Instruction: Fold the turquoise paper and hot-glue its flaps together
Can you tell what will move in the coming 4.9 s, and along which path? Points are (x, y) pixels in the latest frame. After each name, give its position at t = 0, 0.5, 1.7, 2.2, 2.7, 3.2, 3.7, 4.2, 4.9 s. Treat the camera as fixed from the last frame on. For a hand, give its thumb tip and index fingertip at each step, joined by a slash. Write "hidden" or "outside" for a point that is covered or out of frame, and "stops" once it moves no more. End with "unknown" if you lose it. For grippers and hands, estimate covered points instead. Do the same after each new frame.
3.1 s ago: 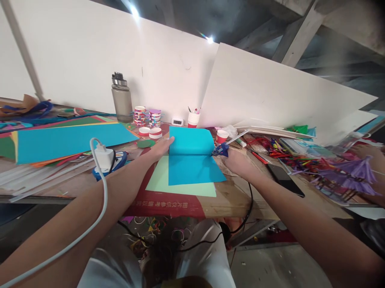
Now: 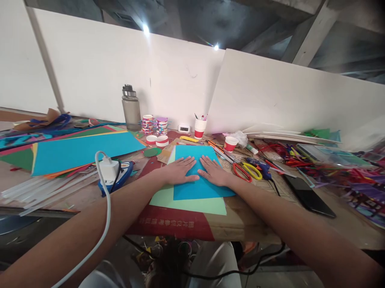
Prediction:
turquoise paper sheet: (199, 171) (195, 173) (195, 178) (195, 181) stops
left hand: (199, 179)/(197, 163) (195, 169)/(186, 157) (187, 149)/(188, 148) (197, 173)/(191, 158) (195, 173)/(183, 158) (191, 153)/(189, 147) (200, 173)/(197, 160) (198, 176)/(199, 163) (196, 166)/(196, 158)
right hand: (198, 171)/(200, 160) (188, 160)/(193, 153) (175, 177)/(173, 164) (191, 158)/(191, 148) (197, 162)/(203, 155) (178, 174)/(181, 160) (195, 175)/(198, 162) (194, 176)/(201, 163) unknown

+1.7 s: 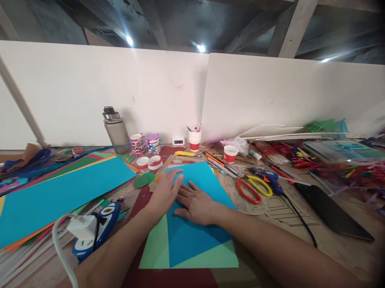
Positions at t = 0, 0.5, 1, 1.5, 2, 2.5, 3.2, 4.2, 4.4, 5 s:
left hand: (182, 176)/(184, 171) (199, 200)/(189, 179) (196, 199)/(181, 179) (188, 179)/(185, 169) (202, 200)/(196, 181) (200, 204)/(199, 184) (196, 190)/(195, 177) (194, 191)/(192, 177) (190, 183)/(192, 173) (192, 185)/(193, 174)
right hand: (173, 214)/(169, 193) (188, 184)/(188, 168) (197, 186)/(203, 172) (176, 206)/(179, 185) (196, 205)/(198, 184) (194, 209)/(201, 186) unknown

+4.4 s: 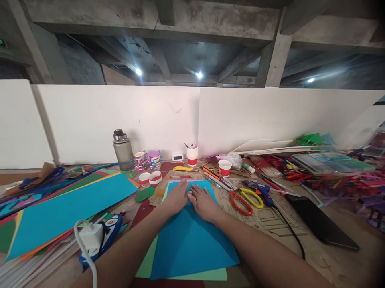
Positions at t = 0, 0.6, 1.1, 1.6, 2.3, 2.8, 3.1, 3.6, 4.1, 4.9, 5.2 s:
right hand: (187, 196)/(189, 189) (185, 199)/(189, 188) (182, 205)/(186, 190) stops

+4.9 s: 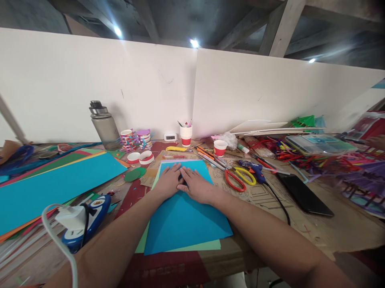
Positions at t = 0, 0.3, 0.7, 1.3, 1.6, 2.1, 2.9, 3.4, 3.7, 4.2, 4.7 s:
right hand: (176, 186)/(179, 170) (176, 187)/(180, 170) (176, 187)/(180, 171) (180, 197)/(181, 183) (186, 212)/(182, 190) (185, 211)/(183, 189) (184, 212)/(182, 189) (188, 216)/(181, 190) (190, 218)/(181, 191) stops

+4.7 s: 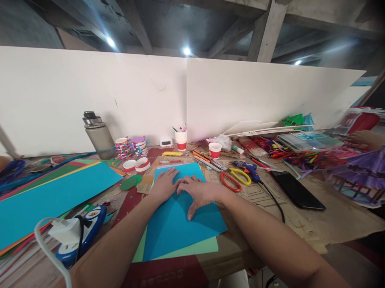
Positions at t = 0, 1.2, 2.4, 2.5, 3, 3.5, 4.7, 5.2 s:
turquoise paper sheet: (182, 210) (181, 209) (179, 206) (179, 205) (180, 203) (182, 199) (183, 177) (176, 171)
right hand: (188, 224)/(178, 197) (183, 222)/(177, 197) (182, 214)/(179, 199) (181, 211)/(180, 199) (179, 194)/(186, 198) (180, 192)/(188, 196) (190, 167)/(187, 167) (194, 163)/(187, 163)

